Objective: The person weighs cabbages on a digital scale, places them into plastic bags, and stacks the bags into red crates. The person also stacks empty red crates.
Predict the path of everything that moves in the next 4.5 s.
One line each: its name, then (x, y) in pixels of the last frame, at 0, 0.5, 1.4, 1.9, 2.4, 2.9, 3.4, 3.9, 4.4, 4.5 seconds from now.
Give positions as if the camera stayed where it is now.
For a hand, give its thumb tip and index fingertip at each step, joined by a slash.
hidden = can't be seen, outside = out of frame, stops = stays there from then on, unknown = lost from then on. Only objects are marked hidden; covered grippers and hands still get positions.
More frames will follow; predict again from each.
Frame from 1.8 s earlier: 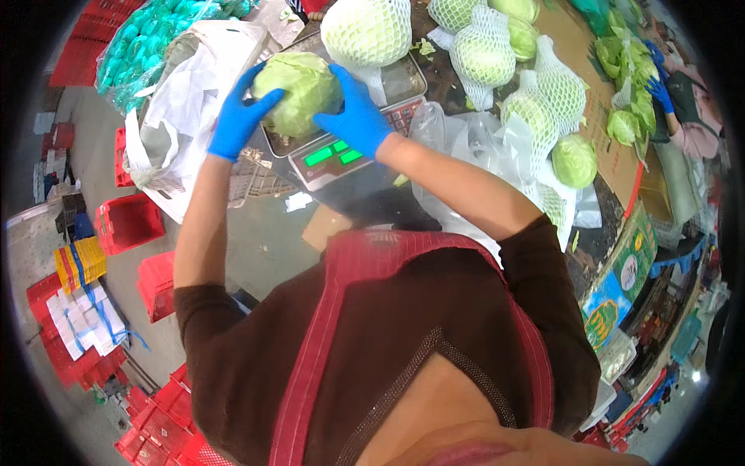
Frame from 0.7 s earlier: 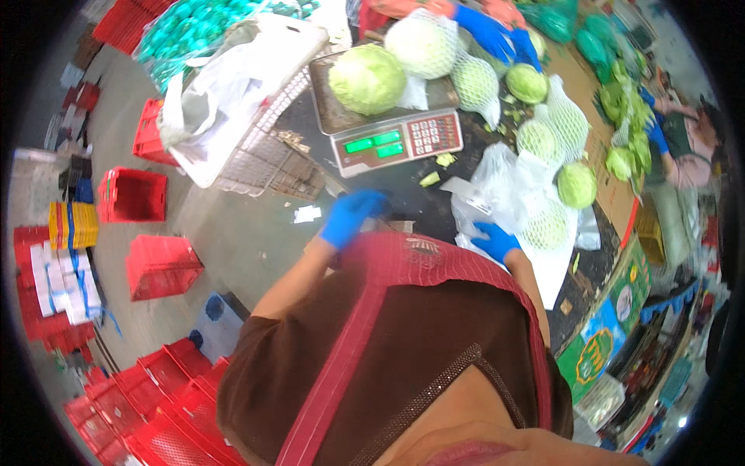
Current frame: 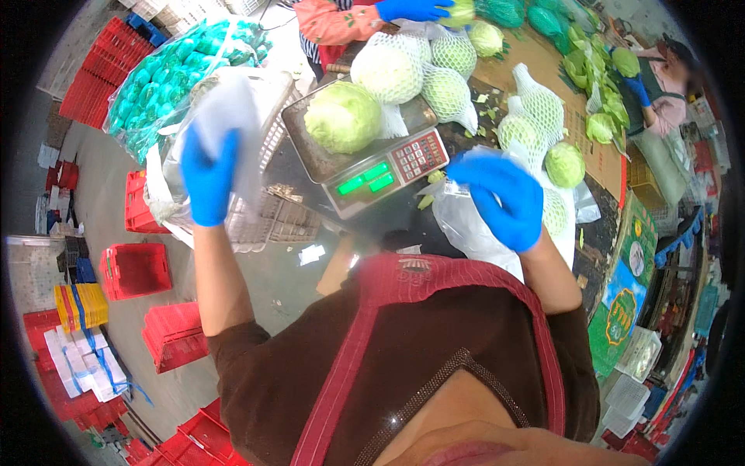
white foam net sleeve: (229, 128) (450, 206) (444, 238) (497, 197) (345, 134) (342, 112) (337, 115) stops
clear plastic bag: (471, 221) (471, 221) (471, 221) (471, 221) (471, 221) (471, 221) (471, 221) (471, 221) (479, 181) (464, 171)
left hand: (233, 136)/(222, 120) (478, 147)/(476, 129) (439, 188)/(440, 182) (414, 189)/(442, 170) (319, 160)/(309, 134) (313, 123)/(318, 123) (303, 119)/(296, 127) (429, 186)/(426, 170) (462, 196)/(424, 152) (438, 193)/(399, 158)
right hand: (469, 190)/(451, 165) (484, 158)/(473, 134) (470, 200)/(465, 193) (518, 183)/(489, 168) (387, 173)/(385, 141) (378, 103)/(372, 109) (367, 86)/(363, 91) (517, 216)/(537, 202) (521, 182)/(518, 172) (517, 176)/(514, 166)

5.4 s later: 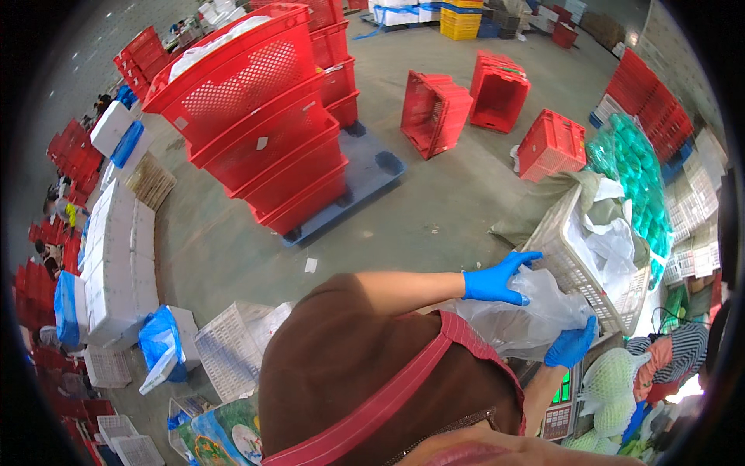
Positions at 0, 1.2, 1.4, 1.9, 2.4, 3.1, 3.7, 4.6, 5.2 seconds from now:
green cabbage: (610, 377) (610, 377) (610, 377) (610, 377) (610, 377) (610, 377) (597, 365) (509, 445) (518, 463)
cabbage in white foam net: (615, 416) (615, 416) (615, 416) (615, 416) (615, 416) (615, 416) (603, 403) outside outside
white foam net sleeve: (610, 377) (610, 377) (610, 377) (610, 377) (610, 377) (610, 377) (601, 369) (511, 449) outside
clear plastic bag: (524, 312) (526, 351) (525, 365) (516, 409) (547, 418) (603, 396) (597, 378) (492, 464) outside
left hand: (527, 294)/(536, 262) (560, 328)/(572, 314) (555, 297)/(577, 303) (560, 373)/(557, 382) (598, 303)/(596, 327) (624, 328)/(600, 335) (607, 365)/(608, 366) (561, 413)/(558, 410) (566, 441)/(556, 444)
right hand: (592, 315)/(588, 303) (578, 376)/(591, 371) (560, 417)/(563, 414) outside outside (621, 453)/(621, 455) (617, 417)/(612, 407) outside outside

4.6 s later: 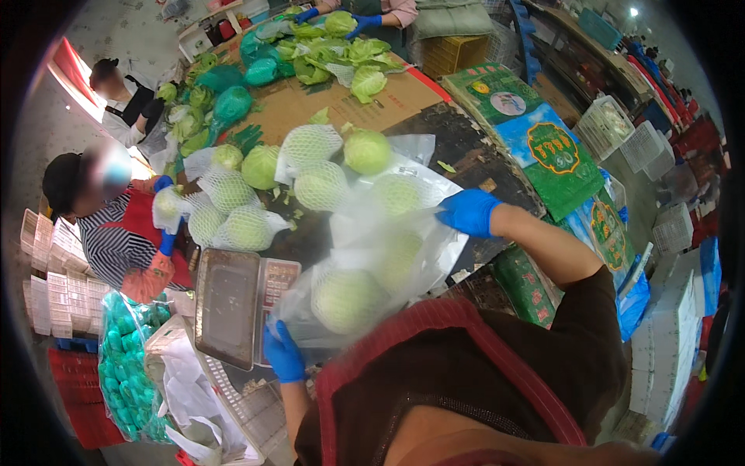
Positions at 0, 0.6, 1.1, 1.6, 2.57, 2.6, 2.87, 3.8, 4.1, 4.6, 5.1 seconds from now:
green cabbage: (347, 301) (345, 293) (332, 293) (304, 299) (341, 287) (342, 287) (338, 290) hidden hidden hidden (514, 444)
cabbage in white foam net: (393, 259) (389, 252) (406, 267) (352, 275) (377, 231) (380, 230) (389, 250) hidden hidden (492, 349) outside
white foam net sleeve: (347, 301) (345, 293) (332, 293) (303, 299) (341, 287) (342, 287) (338, 290) hidden hidden hidden (515, 444)
clear plastic bag: (367, 274) (359, 271) (382, 282) (346, 283) (357, 259) (360, 257) (360, 265) (337, 269) (357, 239) (467, 320) (508, 465)
left hand: (282, 323)/(282, 318) (280, 303)/(290, 289) (291, 343)/(300, 339) (263, 320)/(289, 270) (312, 224)/(306, 225) (313, 226)/(306, 225) (299, 239)/(296, 241) (285, 238)/(291, 238) (368, 204)/(377, 192) (457, 270)/(463, 263) (542, 425)/(531, 433)
right hand: (444, 221)/(452, 216) (417, 217)/(400, 212) (495, 233)/(495, 227) (446, 195)/(393, 191) (405, 267)/(395, 271) (404, 270)/(394, 274) (421, 290)/(413, 289) (352, 267)/(351, 244) (349, 253)/(350, 241) (467, 334)/(471, 326) outside

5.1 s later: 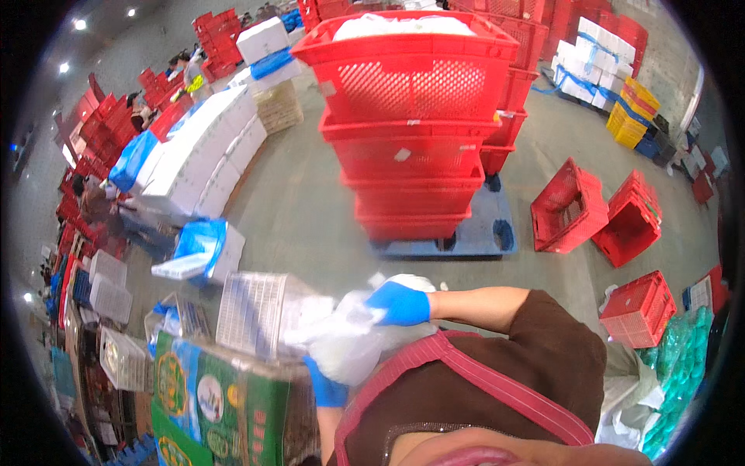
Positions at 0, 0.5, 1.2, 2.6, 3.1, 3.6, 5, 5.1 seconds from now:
green cabbage: (347, 349) (392, 26) (377, 54) (387, 66) stops
cabbage in white foam net: (407, 303) (469, 13) (419, 42) (444, 59) stops
white foam net sleeve: (347, 349) (392, 26) (377, 54) (387, 66) stops
clear plastic bag: (367, 329) (425, 18) (399, 40) (415, 59) stops
left hand: (307, 351)/(326, 335) (349, 16)/(357, 11) (363, 42)/(372, 34) (375, 54)/(383, 43) stops
right hand: (369, 323)/(360, 314) outside (430, 33)/(432, 40) (442, 47)/(438, 35) (441, 36)/(440, 34) stops

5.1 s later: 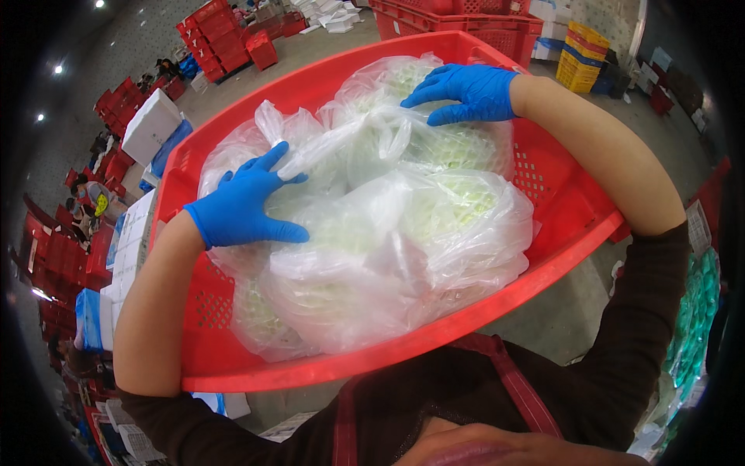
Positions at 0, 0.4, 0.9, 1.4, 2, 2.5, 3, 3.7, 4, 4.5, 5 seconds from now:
right hand: (433, 123)/(412, 104) (433, 124)/(411, 104) (433, 124)/(411, 104) (435, 125)/(411, 105) (434, 125)/(411, 103) (436, 125)/(411, 105) (527, 9)/outside (495, 397)/(491, 402) (530, 361)/(529, 362) (574, 361)/(568, 365) (628, 338)/(622, 339)

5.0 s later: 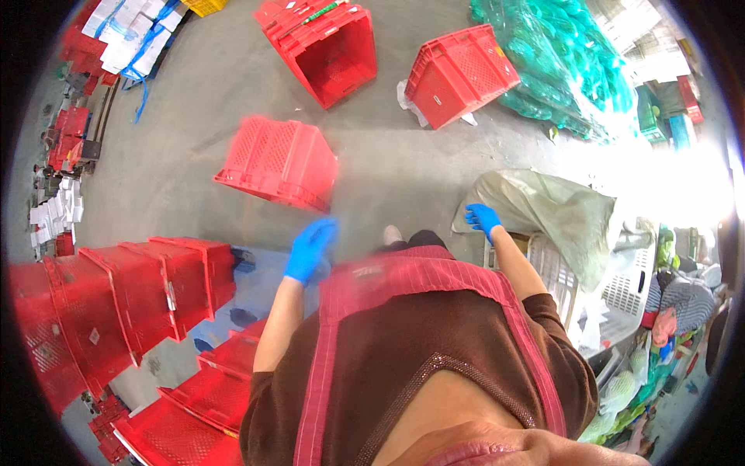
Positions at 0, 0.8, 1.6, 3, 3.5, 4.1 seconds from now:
green-handled screwdriver: (322, 12) (322, 12) (322, 12) outside (309, 0) (306, 4)
left hand: (329, 234)/(331, 225) (323, 149)/(323, 148) (272, 136)/(279, 138) (422, 26)/(419, 28) (382, 26)/(379, 30) (343, 7)/(347, 26)
right hand: (471, 208)/(466, 210) (432, 72)/(428, 76) (356, 44)/(357, 46) outside (316, 23)/(310, 28) outside/(300, 7)

